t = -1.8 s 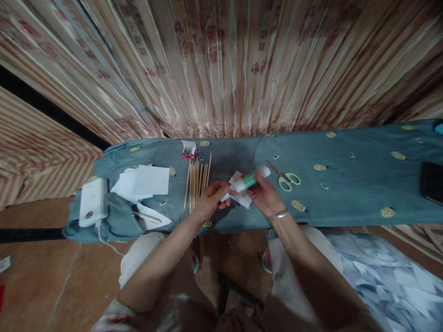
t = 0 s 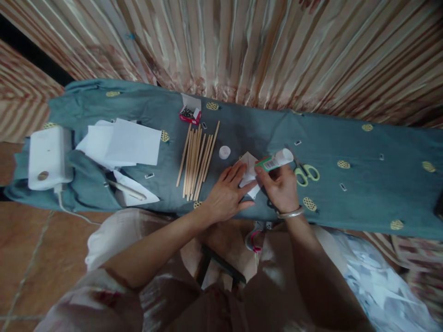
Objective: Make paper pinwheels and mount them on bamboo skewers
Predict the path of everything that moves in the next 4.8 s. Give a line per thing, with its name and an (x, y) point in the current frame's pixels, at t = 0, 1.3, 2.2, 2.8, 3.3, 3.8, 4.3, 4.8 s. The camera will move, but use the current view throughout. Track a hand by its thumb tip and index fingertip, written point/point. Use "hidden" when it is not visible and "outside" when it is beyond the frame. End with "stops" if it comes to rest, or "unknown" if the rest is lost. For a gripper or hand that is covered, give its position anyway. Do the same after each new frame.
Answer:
green and white glue stick: (273, 161) (265, 162) (263, 166) (268, 166) (271, 163) (266, 161) (264, 165) (268, 164)
right hand: (256, 167)/(260, 164) (250, 169)/(256, 167) (248, 174)/(255, 172) (253, 175)/(259, 170) (255, 170)/(260, 165) (251, 168)/(257, 165) (249, 173)/(256, 171) (252, 174)/(258, 169)

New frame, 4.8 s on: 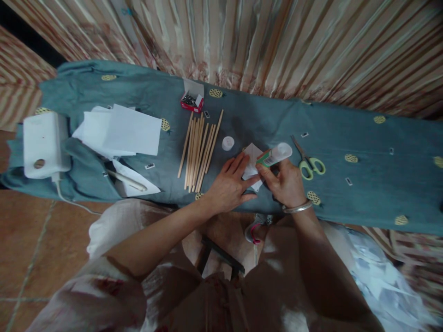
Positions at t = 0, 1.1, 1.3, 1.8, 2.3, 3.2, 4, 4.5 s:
green and white glue stick: (273, 156) (292, 146) (287, 145) (279, 147) (275, 149) (237, 154) (174, 136) (174, 136)
small white glue cap: (228, 143) (233, 139) (241, 141) (246, 146) (246, 148) (213, 157) (160, 150) (160, 150)
left hand: (256, 198)/(261, 177) (230, 144)/(231, 134) (241, 147)/(238, 137) (247, 153)/(242, 142) (246, 157)/(243, 144) (226, 162)/(224, 149) (244, 186)/(252, 180) (247, 181)/(250, 179)
right hand: (257, 166)/(263, 161) (298, 136)/(285, 144) (294, 135)/(290, 145) (286, 139)/(282, 145) (282, 142)/(277, 148) (254, 158)/(244, 155) (268, 180)/(257, 172) (266, 182)/(258, 172)

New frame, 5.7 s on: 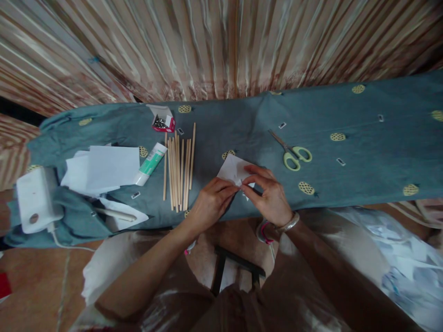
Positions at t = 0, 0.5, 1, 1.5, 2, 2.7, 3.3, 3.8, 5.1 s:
left hand: (235, 193)/(241, 190) (235, 192)/(241, 188) (235, 192)/(240, 189) (234, 193)/(240, 189) (234, 193)/(239, 189) (220, 184)/(226, 181) (225, 178)/(224, 179) (225, 178)/(225, 179) (226, 179)/(227, 175)
right hand: (242, 185)/(241, 186) (243, 186)/(242, 187) (245, 185)/(240, 183) (246, 191)/(233, 183) (248, 189)/(234, 183) (253, 182)/(246, 178) (250, 183)/(244, 182) (250, 184)/(244, 182) (238, 188)/(227, 183)

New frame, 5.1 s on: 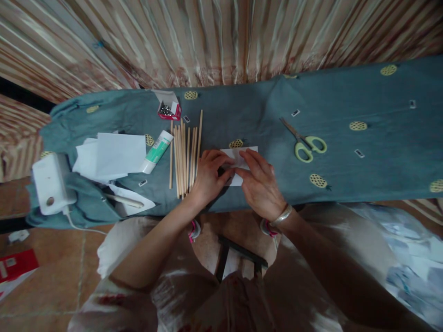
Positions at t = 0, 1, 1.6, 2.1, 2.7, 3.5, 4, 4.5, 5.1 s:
green and white glue stick: (159, 149) (159, 149) (159, 149) (159, 149) (160, 148) (272, 145) (279, 145) (265, 156) (272, 151)
small white glue cap: (147, 167) (147, 167) (147, 167) (147, 167) (169, 168) (207, 169) (212, 157) stops
left hand: (232, 169)/(234, 165) (229, 173)/(232, 169) (230, 174)/(232, 175) (214, 162)/(215, 159) (154, 161)/(150, 153) (225, 169)/(219, 165) (220, 160)/(218, 142) (224, 176)/(235, 173) (230, 175)/(236, 174)
right hand: (245, 179)/(233, 173) (253, 163)/(244, 149) (253, 163)/(243, 151) (252, 162)/(244, 151) (252, 157)/(246, 146) (271, 142)/(265, 151) (268, 147)/(266, 149) (246, 169)/(248, 160) (251, 163)/(253, 156)

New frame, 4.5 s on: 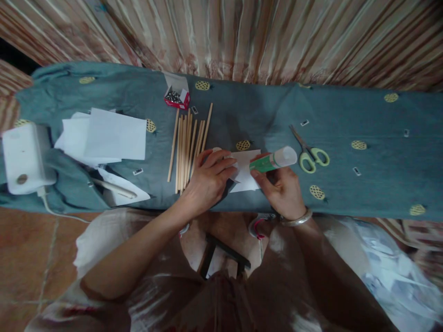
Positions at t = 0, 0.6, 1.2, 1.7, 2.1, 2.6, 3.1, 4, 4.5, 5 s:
green and white glue stick: (273, 161) (280, 157) (268, 160) (265, 162) (263, 164) (262, 165) (259, 167) (269, 163) (314, 152) (290, 148)
left hand: (228, 176)/(239, 174) (234, 175)/(239, 174) (234, 177)/(243, 177) (234, 178)/(244, 178) (236, 177)/(246, 174) (239, 183)/(244, 183) (240, 186)/(244, 185) (238, 186)/(247, 191) (234, 187)/(245, 190) (222, 164)/(225, 145)
right hand: (252, 172)/(254, 163) (259, 166)/(260, 159) (250, 170)/(257, 165) (248, 173)/(255, 166) (248, 176)/(253, 170) (246, 177)/(253, 175) (245, 178)/(249, 169) (252, 175)/(259, 172) (295, 159)/(287, 158) (286, 147)/(273, 148)

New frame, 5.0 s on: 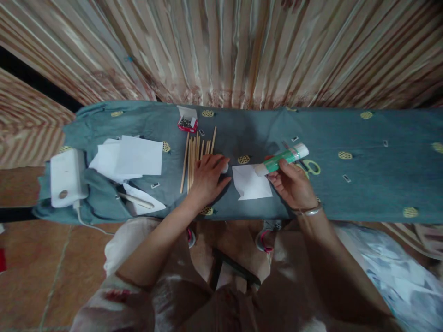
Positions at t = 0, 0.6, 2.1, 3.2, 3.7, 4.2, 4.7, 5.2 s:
green and white glue stick: (282, 160) (265, 161) (170, 154) (178, 155) stops
small white glue cap: (225, 167) (231, 168) (158, 165) (170, 170) stops
left hand: (227, 176)/(229, 160) (236, 175)/(230, 164) (164, 165)/(157, 157) (247, 199)/(247, 198) (247, 197)/(247, 196) stops
right hand: (279, 160)/(269, 161) (264, 162)/(260, 162) (270, 171)/(265, 167) (258, 201)/(257, 198) (255, 194)/(253, 199) (256, 195)/(256, 198) (255, 196)/(256, 199) (256, 196)/(254, 195)

